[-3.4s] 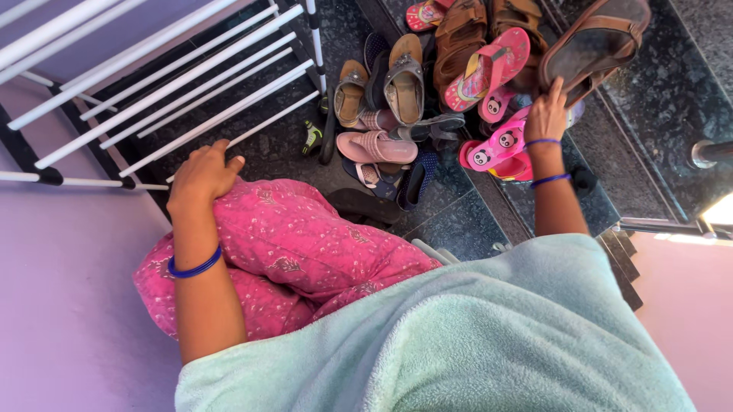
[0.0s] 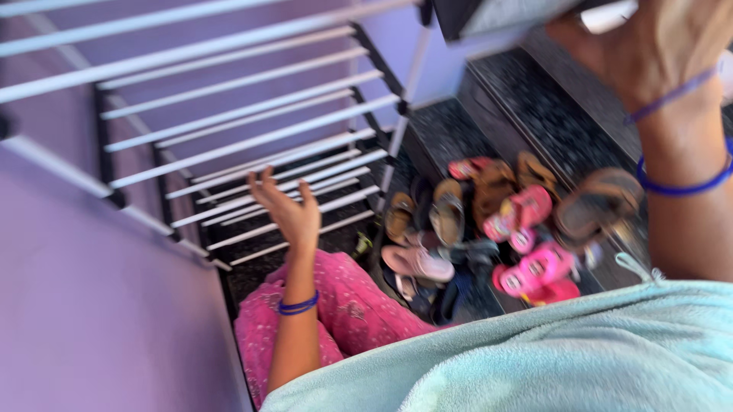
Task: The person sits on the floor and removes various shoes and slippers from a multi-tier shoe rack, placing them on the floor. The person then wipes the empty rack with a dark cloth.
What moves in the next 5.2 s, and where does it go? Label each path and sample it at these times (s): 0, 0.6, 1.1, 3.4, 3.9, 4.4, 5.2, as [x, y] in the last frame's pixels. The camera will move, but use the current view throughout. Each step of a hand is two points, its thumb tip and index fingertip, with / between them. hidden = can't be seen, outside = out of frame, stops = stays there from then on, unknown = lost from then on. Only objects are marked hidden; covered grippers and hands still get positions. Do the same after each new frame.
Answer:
black Redford shoe box: [521, 16] [717, 217] [680, 246] hidden hidden hidden [651, 243]
left hand: [302, 181]/[267, 165] [323, 186]/[300, 167] [324, 193]/[303, 172] [244, 202]/[208, 199] [247, 199]/[214, 191] [260, 193]/[231, 181] [320, 189]/[309, 173]
right hand: [597, 61]/[655, 3] [668, 275]/outside [619, 296]/[654, 266] unknown

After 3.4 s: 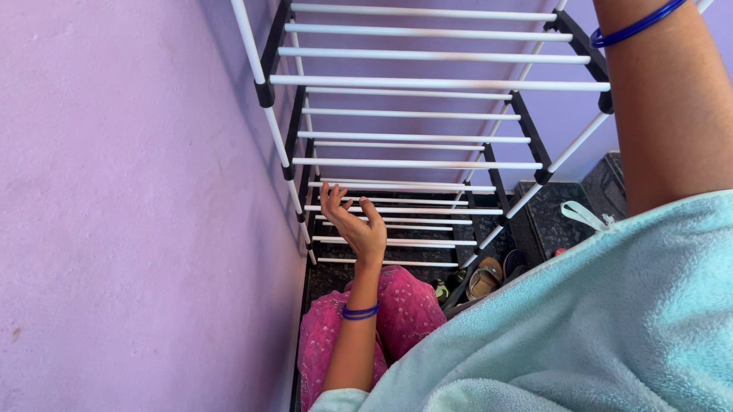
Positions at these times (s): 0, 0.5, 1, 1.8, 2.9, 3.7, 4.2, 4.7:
left hand: [362, 199]/[338, 185] [364, 198]/[345, 180] [378, 198]/[363, 179] [429, 216]/[428, 199] [416, 206]/[407, 184] [355, 187]/[329, 174] [357, 184]/[328, 173] [375, 180]/[348, 164]

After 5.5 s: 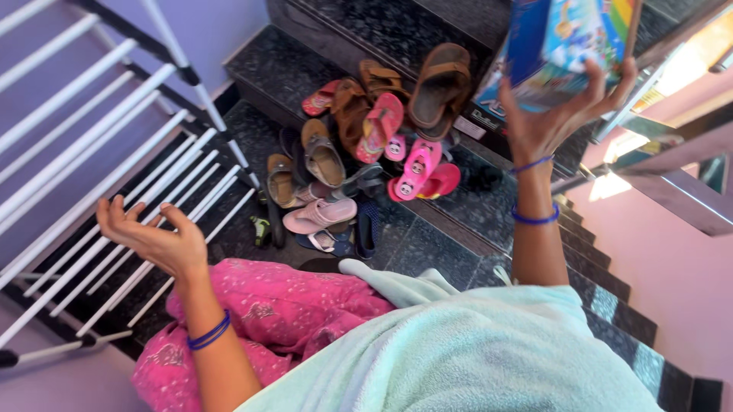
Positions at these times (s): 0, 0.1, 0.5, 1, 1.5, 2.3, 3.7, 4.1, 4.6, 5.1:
small colourful printed box: [570, 46] [597, 46] [576, 45] [553, 63] [553, 63] hidden hidden hidden hidden hidden
black cloth: [482, 179] [482, 179] [482, 179] [482, 179] [482, 179] [482, 179] [479, 186] [314, 226] [260, 219] [231, 224]
left hand: [160, 205]/[119, 200] [168, 207]/[131, 197] [172, 216]/[138, 201] [198, 206]/[167, 194] [295, 200]/[271, 186] [227, 225]/[213, 223] [250, 236]/[227, 226] [304, 255]/[283, 219] [283, 215]/[275, 209] [226, 207]/[215, 211]
right hand: [506, 83]/[590, 64] [535, 77]/[619, 58] [531, 76]/[587, 55] [474, 116]/[495, 97] [313, 163]/[281, 169] [369, 262]/[373, 251] [463, 210]/[483, 203] [352, 229]/[354, 232] [290, 209]/[278, 201] [274, 219]/[271, 214]

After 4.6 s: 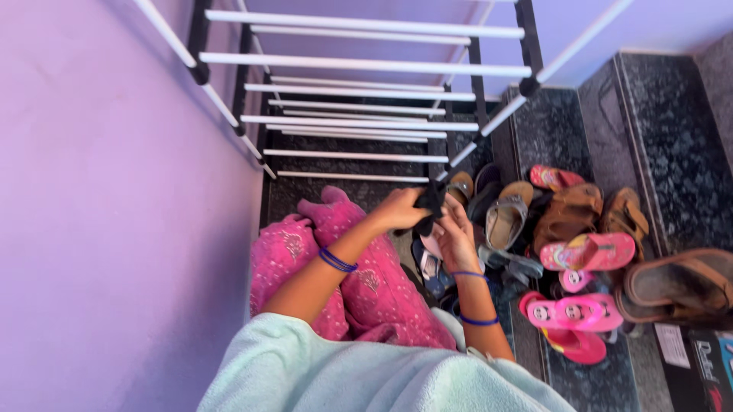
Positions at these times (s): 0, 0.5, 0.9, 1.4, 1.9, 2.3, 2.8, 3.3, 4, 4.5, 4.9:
black cloth: [429, 206] [417, 190] [426, 202] [479, 167] [529, 37] [529, 8] outside outside outside outside outside
left hand: [434, 210]/[431, 198] [412, 164]/[400, 157] [419, 180]/[410, 167] [421, 193]/[413, 176] [373, 107]/[362, 67] [367, 103]/[358, 53] [347, 103]/[355, 48] [342, 100]/[349, 39] [319, 89]/[269, 50] [303, 101]/[264, 48] [297, 106]/[265, 55]
right hand: [445, 215]/[443, 198] [430, 210]/[431, 204] [426, 217]/[426, 205] [478, 174]/[483, 161] [517, 55]/[520, 55] [511, 24]/[529, 9] outside outside outside outside [233, 11]/[204, 13]

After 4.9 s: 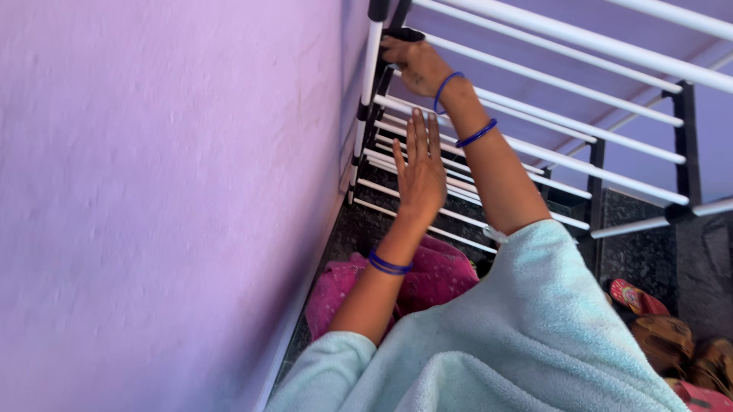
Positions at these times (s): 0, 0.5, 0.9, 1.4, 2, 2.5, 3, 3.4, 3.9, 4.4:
black cloth: [402, 37] [415, 104] [426, 103] [541, 155] [676, 221] [681, 201] [639, 173] [498, 105] [424, 52] [456, 65]
left hand: [431, 165]/[430, 115] [409, 172]/[386, 132] [403, 166]/[386, 131] [447, 182]/[447, 138] [486, 193]/[493, 149] [488, 193]/[499, 148] [477, 187]/[483, 143] [441, 169]/[438, 124] [433, 164]/[434, 121] [444, 167]/[451, 123]
right hand: [411, 63]/[385, 54] [434, 136]/[407, 130] [399, 115]/[404, 114] [525, 185]/[520, 165] [645, 244]/[659, 223] [653, 225]/[661, 200] [638, 180]/[631, 171] [505, 111]/[499, 112] [428, 62]/[426, 53] [470, 68]/[466, 60]

